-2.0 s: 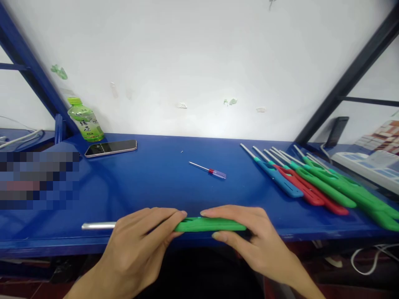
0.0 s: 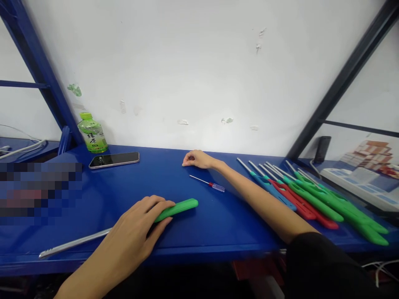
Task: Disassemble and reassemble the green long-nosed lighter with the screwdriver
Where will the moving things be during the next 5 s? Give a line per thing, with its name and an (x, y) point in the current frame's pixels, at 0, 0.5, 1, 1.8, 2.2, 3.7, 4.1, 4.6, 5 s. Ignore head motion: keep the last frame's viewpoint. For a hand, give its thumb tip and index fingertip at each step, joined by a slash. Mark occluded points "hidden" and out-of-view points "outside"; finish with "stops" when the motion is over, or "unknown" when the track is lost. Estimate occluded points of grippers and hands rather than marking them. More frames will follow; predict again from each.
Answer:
small screwdriver with red and clear purple handle: (209, 184) (209, 184) (209, 184) (210, 184) (204, 171) (195, 179) stops
tiny silver screw: (183, 164) (191, 171) (191, 201) (189, 202) (189, 202) (192, 202) stops
left hand: (171, 215)/(176, 204) (169, 213)/(177, 196) (172, 215)/(175, 202) stops
right hand: (181, 166)/(179, 161) (190, 169)/(193, 174) (190, 198)/(193, 204) (193, 183)/(210, 185) (203, 176)/(207, 178) (188, 162)/(193, 170) (182, 178)/(178, 165) (191, 167)/(177, 159) (182, 181)/(181, 169)

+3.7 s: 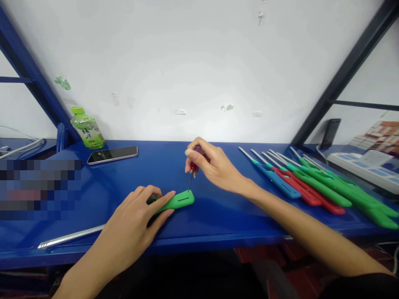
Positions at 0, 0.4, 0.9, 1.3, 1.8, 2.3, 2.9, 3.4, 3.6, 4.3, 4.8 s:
green long-nosed lighter: (142, 212) (142, 212) (142, 212) (142, 212) (143, 212) (143, 212) (143, 212) (143, 212) (143, 211) (147, 204) (145, 203)
left hand: (173, 209)/(177, 194) (173, 209)/(177, 194) (173, 210)/(177, 195) (173, 209)/(177, 194) (173, 210)/(177, 195) (173, 210)/(177, 194) (173, 210)/(177, 195) (173, 210)/(177, 194) (173, 210)/(177, 194) (172, 209)/(187, 196) (182, 212)/(199, 207)
right hand: (183, 153)/(190, 160) (177, 169)/(173, 156) (187, 157)/(172, 149) (177, 172)/(176, 160) (187, 155)/(174, 155) (184, 163)/(170, 158) (187, 159)/(174, 159) (190, 158)/(175, 156) (183, 166)/(180, 159) (189, 158)/(177, 157) (188, 160)/(177, 160)

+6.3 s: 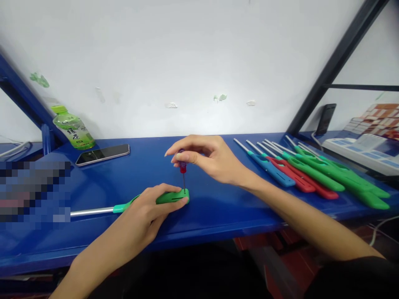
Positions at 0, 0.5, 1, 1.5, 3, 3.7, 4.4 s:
green long-nosed lighter: (135, 203) (135, 203) (133, 205) (125, 208) (160, 178) (162, 180) (182, 139)
small screwdriver with red and clear purple handle: (183, 170) (195, 157) (198, 166) (200, 172) stops
left hand: (173, 206)/(194, 203) (170, 207)/(192, 203) (173, 203)/(180, 187) (162, 196)/(175, 187) (150, 190)/(154, 178) (148, 189)/(157, 178) (147, 191)/(153, 175)
right hand: (175, 158)/(167, 159) (182, 141)/(182, 144) (184, 165)/(185, 166) (167, 208)/(178, 192) (189, 145)/(200, 161) (206, 153)/(164, 162) (193, 160)/(187, 147)

